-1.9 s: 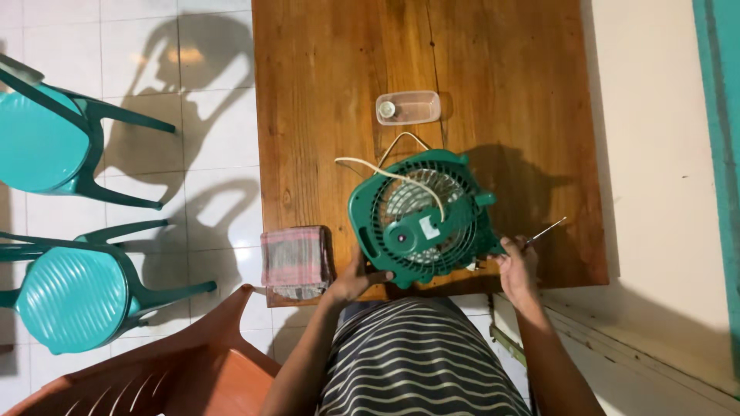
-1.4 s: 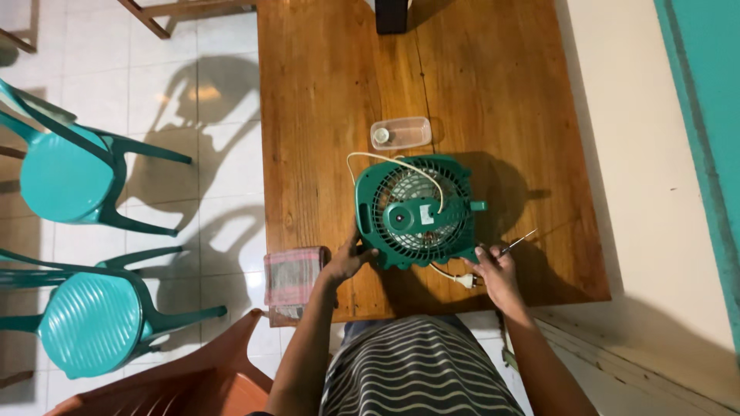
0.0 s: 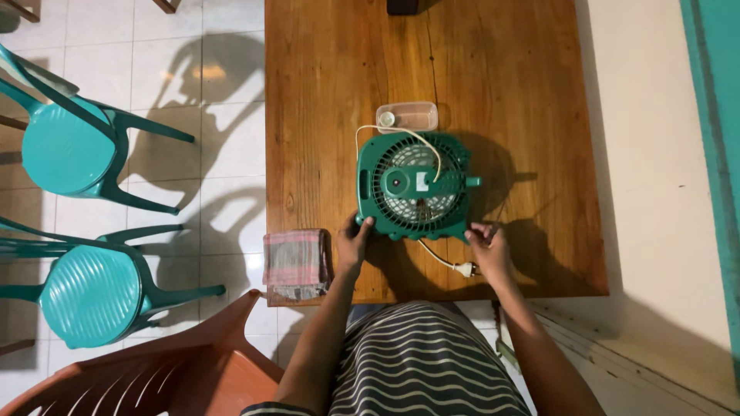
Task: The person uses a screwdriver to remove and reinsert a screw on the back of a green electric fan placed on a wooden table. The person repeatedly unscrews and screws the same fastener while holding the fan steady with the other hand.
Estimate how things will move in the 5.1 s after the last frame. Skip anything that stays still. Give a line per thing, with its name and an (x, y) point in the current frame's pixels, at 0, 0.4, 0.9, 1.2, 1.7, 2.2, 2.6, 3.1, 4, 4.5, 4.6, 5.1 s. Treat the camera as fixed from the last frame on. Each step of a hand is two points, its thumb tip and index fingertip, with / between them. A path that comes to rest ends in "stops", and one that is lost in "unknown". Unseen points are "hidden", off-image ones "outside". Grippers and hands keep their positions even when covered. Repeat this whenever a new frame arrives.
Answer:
green electric fan: (413, 185) (406, 177) (412, 177) (410, 177) (404, 180) (398, 184) (392, 185) (392, 185) (392, 185) (392, 185) (392, 185) (408, 188)
screwdriver with dark handle: (487, 235) (488, 244) (468, 240) (463, 237) (443, 233) (446, 229) (448, 229) (438, 237) (436, 232) (423, 240) (423, 238) (449, 229)
left hand: (370, 220)/(365, 210) (366, 220)/(360, 207) (365, 220)/(359, 207) (369, 222)/(362, 208) (368, 223)/(361, 209) (368, 223)/(360, 208) (364, 228)/(349, 223) (451, 236)/(450, 229) (436, 239)/(434, 238) (417, 242)/(419, 239) (415, 243)/(414, 238) (364, 226)/(358, 213)
right hand: (468, 231)/(482, 233) (484, 250)/(480, 233) (463, 239)/(462, 237) (459, 237)/(459, 235) (447, 242)/(447, 241) (445, 236)/(447, 227) (435, 232)/(436, 224) (430, 243)/(433, 232) (438, 235)/(436, 226) (428, 238)/(423, 233) (428, 238)/(422, 231) (446, 231)/(447, 221)

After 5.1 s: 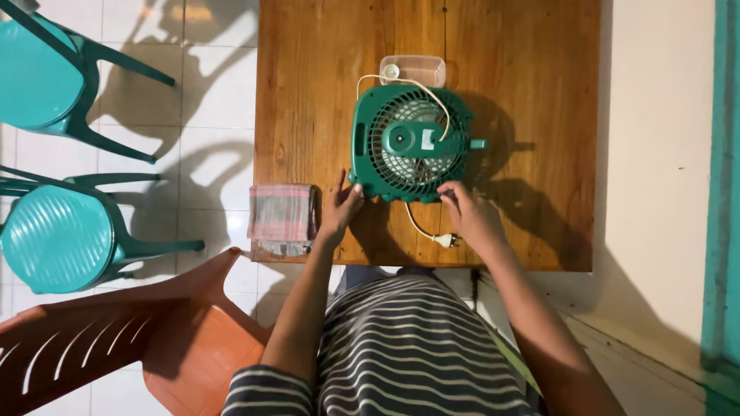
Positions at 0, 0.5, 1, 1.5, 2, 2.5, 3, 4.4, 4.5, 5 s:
screwdriver with dark handle: (446, 194) (443, 189) (444, 196) (439, 194) stops
right hand: (443, 196)/(445, 186) (437, 193)/(438, 182) (433, 197)/(437, 187) (435, 198)/(430, 188) (422, 195)/(419, 170) (429, 195)/(429, 173) (429, 191)/(432, 181) (435, 191)/(430, 179) (435, 190)/(429, 178) (429, 194)/(433, 184)

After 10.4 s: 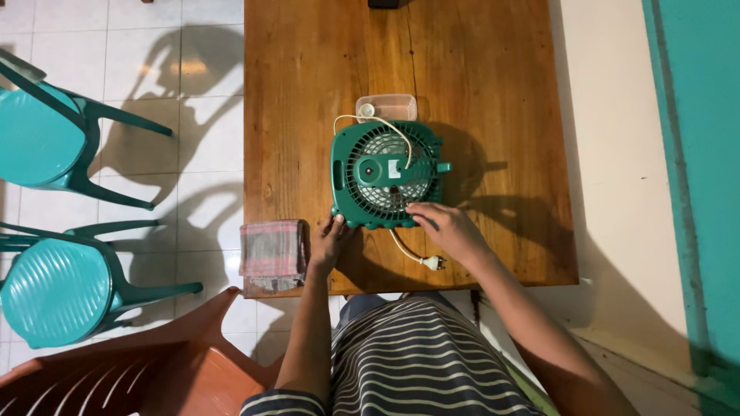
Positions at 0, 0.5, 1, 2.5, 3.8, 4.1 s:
screwdriver with dark handle: (416, 214) (422, 217) (420, 215) (433, 216) (427, 210) (426, 209)
right hand: (414, 220)/(409, 210) (420, 224)/(417, 216) (422, 220)/(415, 210) (434, 220)/(430, 208) (420, 218)/(422, 201) (421, 216)/(421, 202)

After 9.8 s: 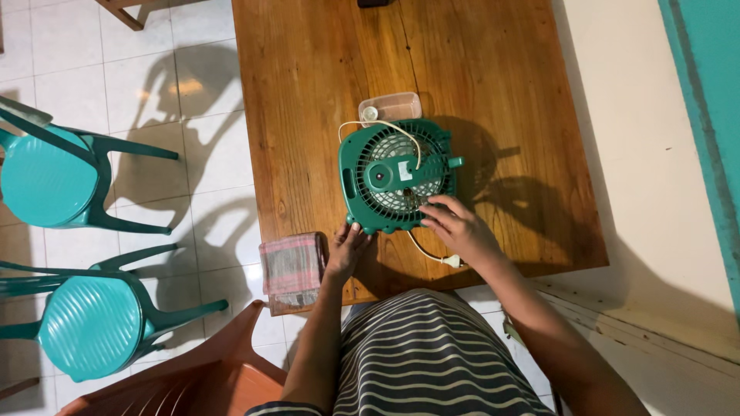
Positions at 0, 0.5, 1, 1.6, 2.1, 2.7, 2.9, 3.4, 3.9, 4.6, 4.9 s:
screwdriver with dark handle: (434, 211) (429, 211) (448, 213) (448, 213) (447, 216) (439, 224) (442, 212) (429, 217) (425, 214) (454, 213) (454, 213)
right hand: (425, 224)/(422, 212) (427, 218)/(420, 204) (447, 216)/(443, 204) (446, 218)/(444, 207) (445, 222)/(444, 210) (438, 229)/(430, 219) (443, 218)/(438, 210) (429, 222)/(417, 211) (422, 222)/(409, 208) (454, 218)/(453, 207) (453, 220)/(452, 210)

